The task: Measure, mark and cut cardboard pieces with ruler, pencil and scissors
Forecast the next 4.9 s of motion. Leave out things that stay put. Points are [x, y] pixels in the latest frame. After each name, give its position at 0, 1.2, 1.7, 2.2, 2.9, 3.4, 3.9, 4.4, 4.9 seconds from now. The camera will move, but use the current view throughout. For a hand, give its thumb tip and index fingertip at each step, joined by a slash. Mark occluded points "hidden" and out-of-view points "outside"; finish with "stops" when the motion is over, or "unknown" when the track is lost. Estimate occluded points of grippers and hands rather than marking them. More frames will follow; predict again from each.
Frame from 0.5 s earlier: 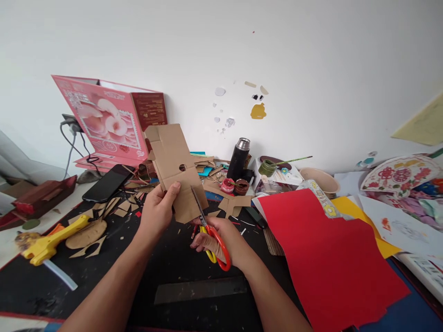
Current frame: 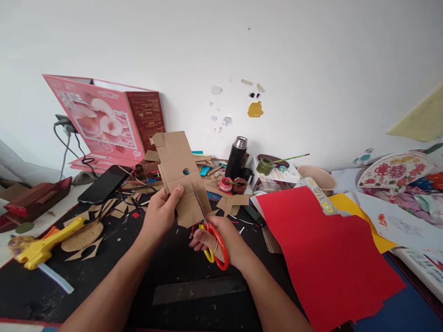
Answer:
brown cardboard piece with a round hole: [181, 177] [184, 175] [166, 168] [194, 180] [208, 182] [204, 182] [205, 186] stops
scissors with orange and yellow handles: [209, 231] [213, 229] [207, 234] [222, 217] [230, 213] [222, 220] [221, 221] [217, 223] [213, 227]
left hand: [186, 185]/[186, 191] [188, 185]/[190, 192] [172, 179]/[170, 181] [195, 191]/[193, 190] [206, 215]/[203, 191] [196, 196]/[195, 196] [188, 192]/[190, 192] [186, 187]/[189, 191] [185, 187]/[187, 187]
right hand: [191, 231]/[193, 233] [192, 221]/[196, 232] [185, 230]/[189, 231] [210, 204]/[210, 215] [216, 201]/[217, 210] [203, 209]/[210, 217] [201, 212]/[208, 221] [198, 217]/[204, 224] [194, 222]/[200, 228]

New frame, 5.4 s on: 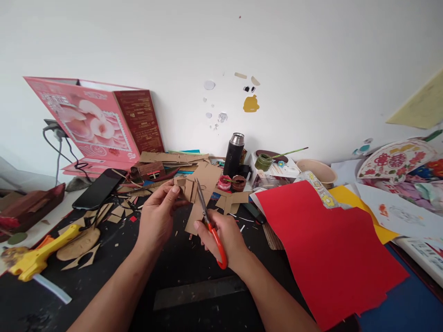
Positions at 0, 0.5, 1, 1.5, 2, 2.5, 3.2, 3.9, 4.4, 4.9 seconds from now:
brown cardboard piece with a round hole: [199, 189] [203, 190] [212, 191] [189, 176] [150, 163] [156, 166] [166, 167] [175, 169] [177, 168] [183, 172]
scissors with orange and yellow handles: [210, 228] [219, 217] [230, 211] [220, 217] [202, 237] [204, 235] [203, 231] [203, 230] [203, 229] [209, 228]
right hand: [193, 225]/[199, 230] [206, 208]/[209, 221] [214, 200]/[219, 214] [202, 212]/[206, 218] [183, 240]/[182, 233] [185, 237]/[184, 232] [184, 229]/[187, 235] [184, 228]/[187, 235] [184, 227]/[190, 234] [189, 222]/[196, 233]

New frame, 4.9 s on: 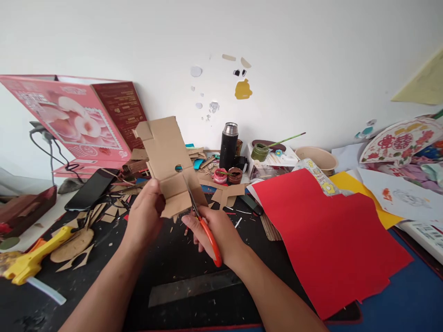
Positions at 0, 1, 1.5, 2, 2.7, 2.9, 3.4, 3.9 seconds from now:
brown cardboard piece with a round hole: [170, 166] [163, 173] [162, 176] [164, 174] [169, 177] stops
left hand: [158, 177]/[173, 179] [166, 182]/[165, 179] [163, 182]/[165, 177] [166, 182]/[166, 181] [170, 183]/[170, 179] stops

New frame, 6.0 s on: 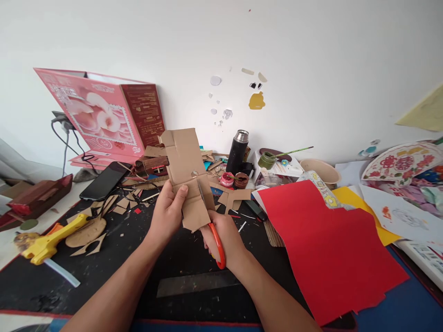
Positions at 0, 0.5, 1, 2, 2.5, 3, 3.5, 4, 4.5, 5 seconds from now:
brown cardboard piece with a round hole: [188, 177] [188, 177] [187, 177] [189, 178] [191, 181] [192, 180] stops
right hand: [194, 221]/[197, 232] [193, 222]/[198, 231] [185, 229]/[194, 227] [182, 238]/[195, 226] [183, 234]/[195, 230] [191, 224]/[197, 229] [201, 225]/[202, 230] [199, 223]/[200, 229] unknown

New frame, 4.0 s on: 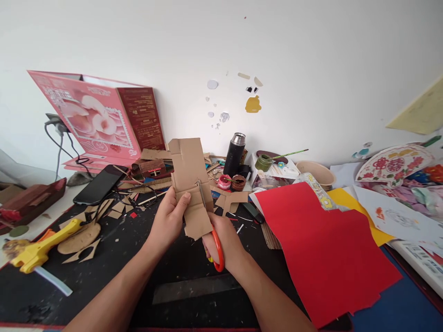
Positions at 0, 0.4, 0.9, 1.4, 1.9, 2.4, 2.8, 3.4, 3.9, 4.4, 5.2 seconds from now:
brown cardboard piece with a round hole: [192, 186] [192, 187] [191, 186] [182, 188] [159, 180] [198, 204] [200, 208] [199, 207] [157, 179] [165, 181] [170, 182]
scissors with orange and yellow handles: [212, 231] [211, 230] [211, 230] [206, 231] [218, 219] [226, 212] [227, 211] [228, 210] [209, 227] [202, 234] [204, 232]
left hand: [193, 190]/[192, 184] [194, 190]/[191, 183] [193, 189]/[192, 184] [176, 181]/[178, 183] [155, 177]/[156, 177] [197, 191]/[198, 191] [198, 193]/[199, 193] [194, 189]/[192, 191] [150, 174]/[148, 179] [154, 175]/[158, 178] [160, 178]/[162, 192]

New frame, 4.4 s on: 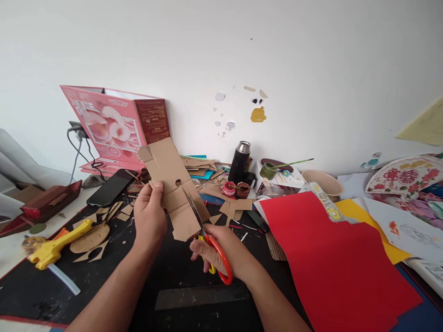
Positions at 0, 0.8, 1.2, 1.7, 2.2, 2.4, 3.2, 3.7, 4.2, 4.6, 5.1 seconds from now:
brown cardboard piece with a round hole: [173, 185] [178, 187] [189, 194] [194, 199] [201, 207] stops
scissors with orange and yellow handles: [207, 240] [208, 238] [212, 236] [214, 234] [216, 232] stops
left hand: [164, 180]/[167, 183] [169, 183]/[170, 196] [181, 189]/[179, 201] [188, 191]/[181, 208] [196, 196]/[195, 205] [196, 195]/[194, 205] [190, 195]/[191, 206] [190, 195]/[192, 204] [190, 195]/[193, 204] [190, 195]/[194, 200] [193, 193]/[196, 200]
right hand: [189, 242]/[189, 243] [189, 238]/[192, 244] [191, 234]/[196, 239] [193, 231]/[204, 239] [197, 225]/[207, 237] stops

